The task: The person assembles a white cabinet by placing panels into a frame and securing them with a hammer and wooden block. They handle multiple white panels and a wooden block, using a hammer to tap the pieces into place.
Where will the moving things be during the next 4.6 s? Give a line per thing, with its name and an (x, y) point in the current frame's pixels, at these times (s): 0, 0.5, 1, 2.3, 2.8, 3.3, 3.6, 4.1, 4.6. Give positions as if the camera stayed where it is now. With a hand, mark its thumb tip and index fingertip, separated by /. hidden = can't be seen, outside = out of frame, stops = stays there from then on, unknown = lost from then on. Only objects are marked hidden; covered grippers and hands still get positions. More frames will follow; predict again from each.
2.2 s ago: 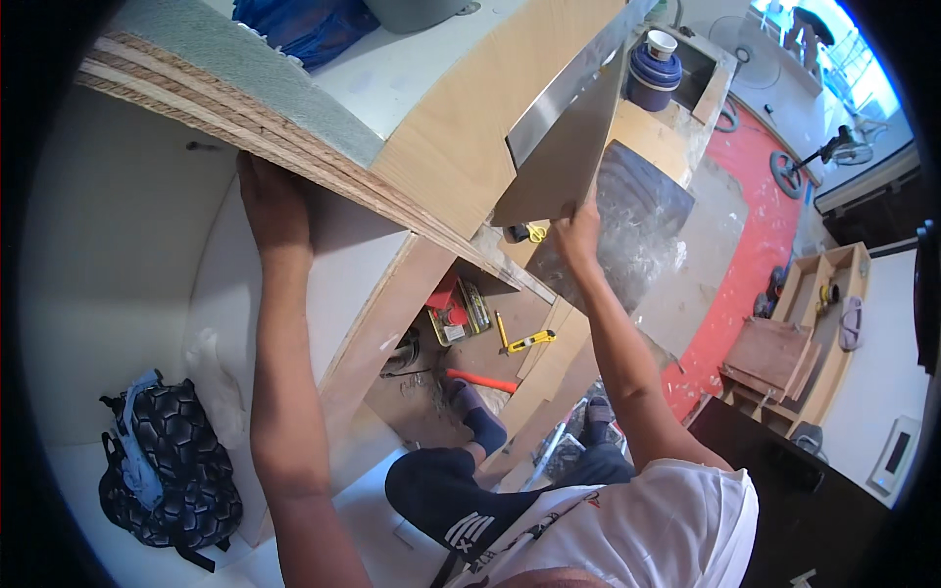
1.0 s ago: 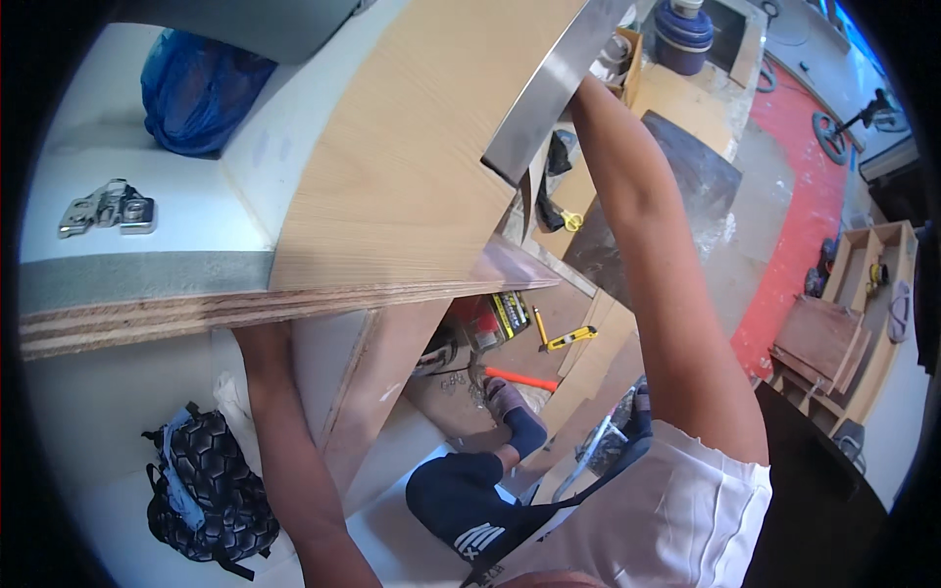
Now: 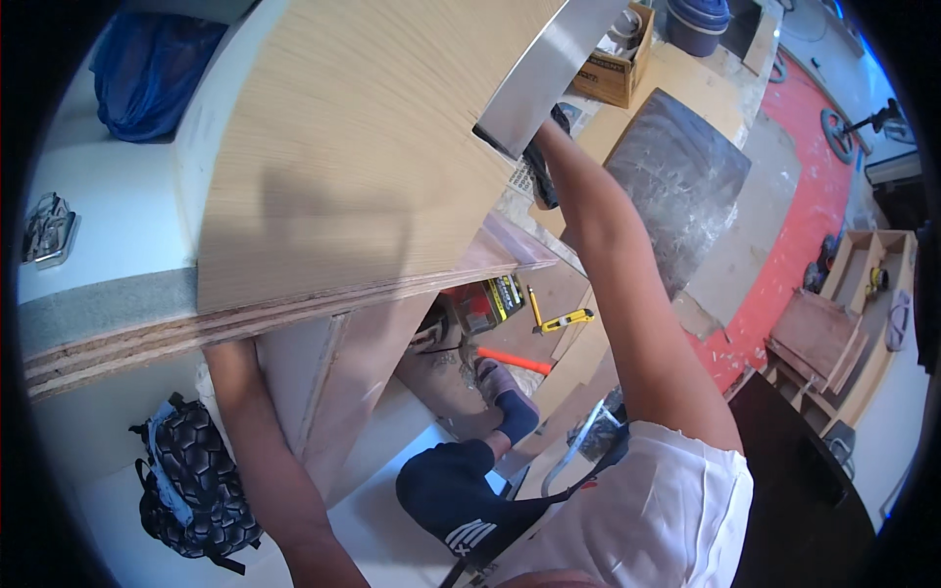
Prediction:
thin brown-backed laminate sheet: (528, 152) (530, 119) stops
white laminate panel with dark back: (669, 188) (659, 200) (682, 216) (796, 575) (749, 528) hidden (861, 380) (740, 415) (735, 436)
right hand: (503, 97)/(515, 82) (686, 265)/(702, 267) (696, 213)/(692, 218) (717, 489)/(730, 476) (781, 500)/(777, 473) unknown

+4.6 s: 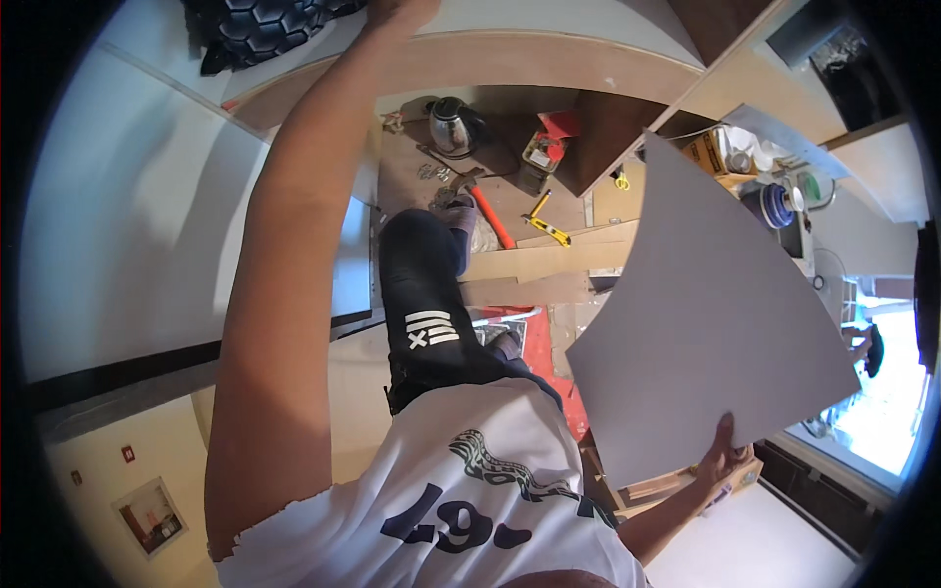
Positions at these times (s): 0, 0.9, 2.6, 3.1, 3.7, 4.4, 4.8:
white laminate panel with dark back: (698, 316) (813, 330) hidden hidden hidden hidden hidden
right hand: (731, 416)/(723, 421) (811, 489)/(822, 483) unknown

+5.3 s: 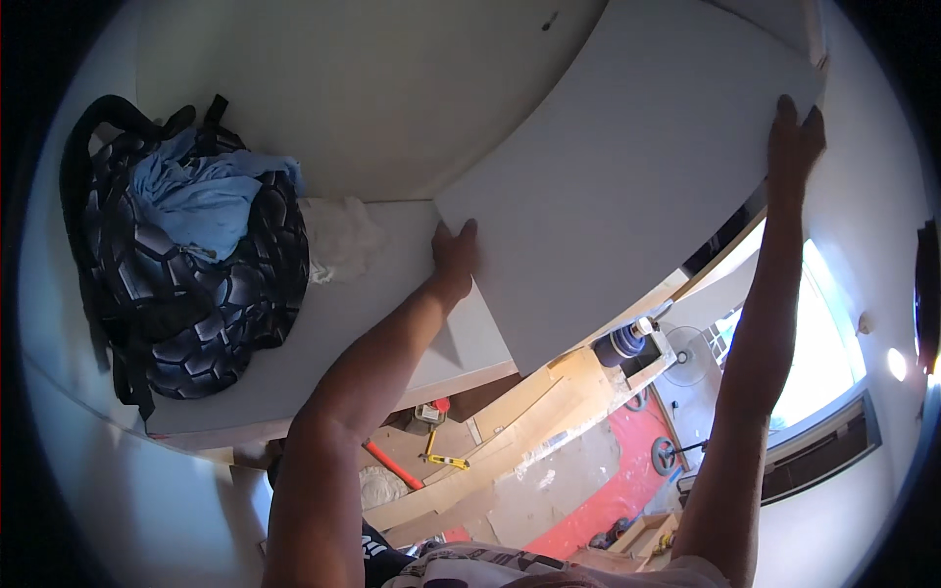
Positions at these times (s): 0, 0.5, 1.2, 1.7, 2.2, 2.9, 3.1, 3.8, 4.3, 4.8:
white laminate panel with dark back: (625, 173) (626, 181) (650, 161) (646, 160) (639, 173) (622, 160) (616, 158) (612, 162) (608, 168) (604, 168)
left hand: (469, 224)/(465, 221) (470, 222)/(453, 218) (595, 338)/(607, 269) (581, 314)/(599, 268) (550, 255)/(525, 197) (468, 216)/(469, 218) (464, 214)/(462, 209) (457, 211)/(448, 200) (459, 213)/(451, 198) (458, 219)/(448, 205)
right hand: (784, 100)/(796, 102) (790, 110)/(798, 113) (786, 109)/(791, 115) (784, 108)/(789, 115) (790, 121)/(793, 125) (778, 105)/(782, 107) stops

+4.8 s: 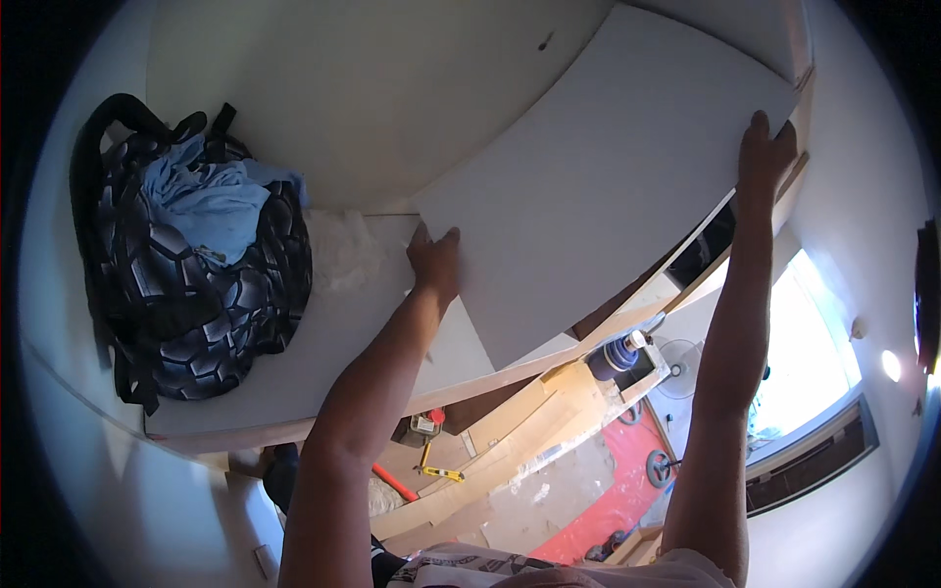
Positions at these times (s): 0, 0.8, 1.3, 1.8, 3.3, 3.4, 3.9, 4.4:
right hand: (759, 116)/(764, 119) (759, 112)/(768, 116) (759, 111)/(767, 117) (761, 112)/(771, 121) (773, 99)/(770, 120) (772, 101)/(771, 125) (775, 100)/(784, 118) (777, 104)/(783, 122)

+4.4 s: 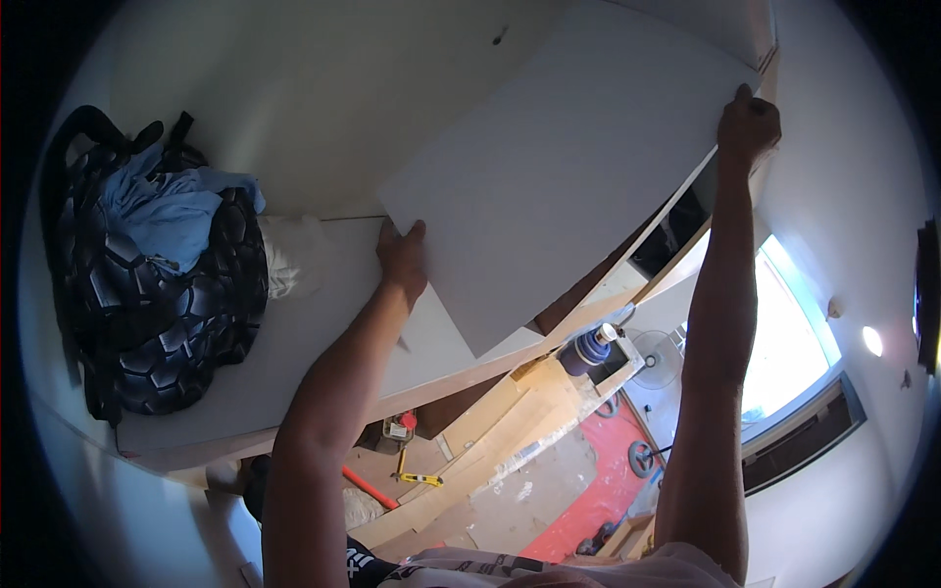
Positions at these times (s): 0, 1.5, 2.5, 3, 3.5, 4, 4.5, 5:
white laminate panel with dark back: (562, 169) (588, 185) (587, 175) (592, 192) (593, 182) (599, 170) (581, 203) (574, 244)
left hand: (424, 225)/(411, 210) (458, 226)/(446, 223) (455, 219)/(455, 212) (447, 210)/(451, 206) (440, 226)/(446, 219) (446, 228)/(451, 218) (440, 225)/(446, 216) (448, 224)/(455, 219)

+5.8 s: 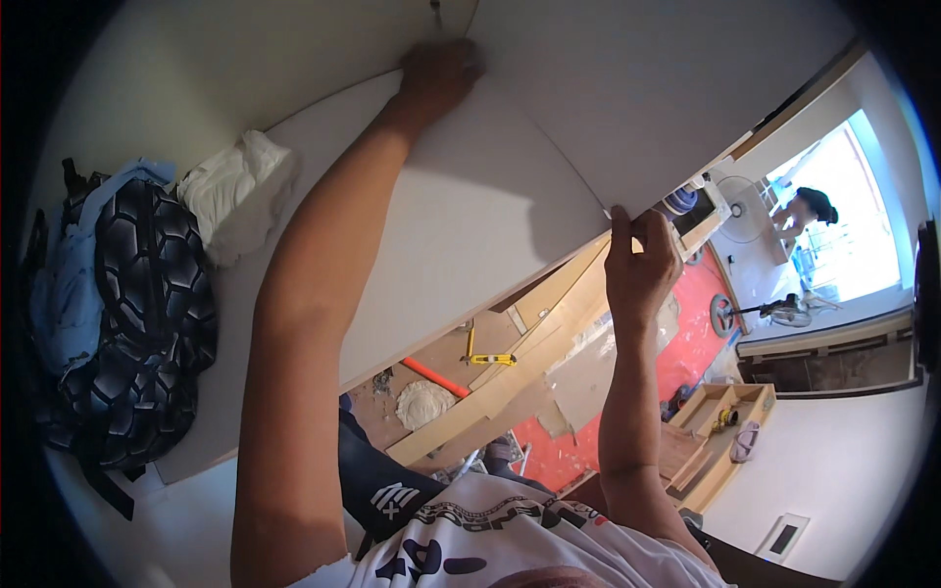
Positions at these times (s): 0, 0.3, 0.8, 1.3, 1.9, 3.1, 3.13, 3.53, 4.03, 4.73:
white laminate panel with dark back: (640, 81) (637, 67) (626, 82) (633, 63) (663, 2) (630, 74) (629, 72) (616, 93) (642, 125) (559, 80)
left hand: (476, 69)/(470, 55) (445, 55)/(446, 46) (442, 65)/(446, 61) (444, 63)/(446, 61) (456, 66)/(456, 67) (461, 56)/(455, 58) (460, 57)/(454, 57) (481, 66)/(468, 60) (484, 65)/(471, 57) (453, 51)/(447, 42)

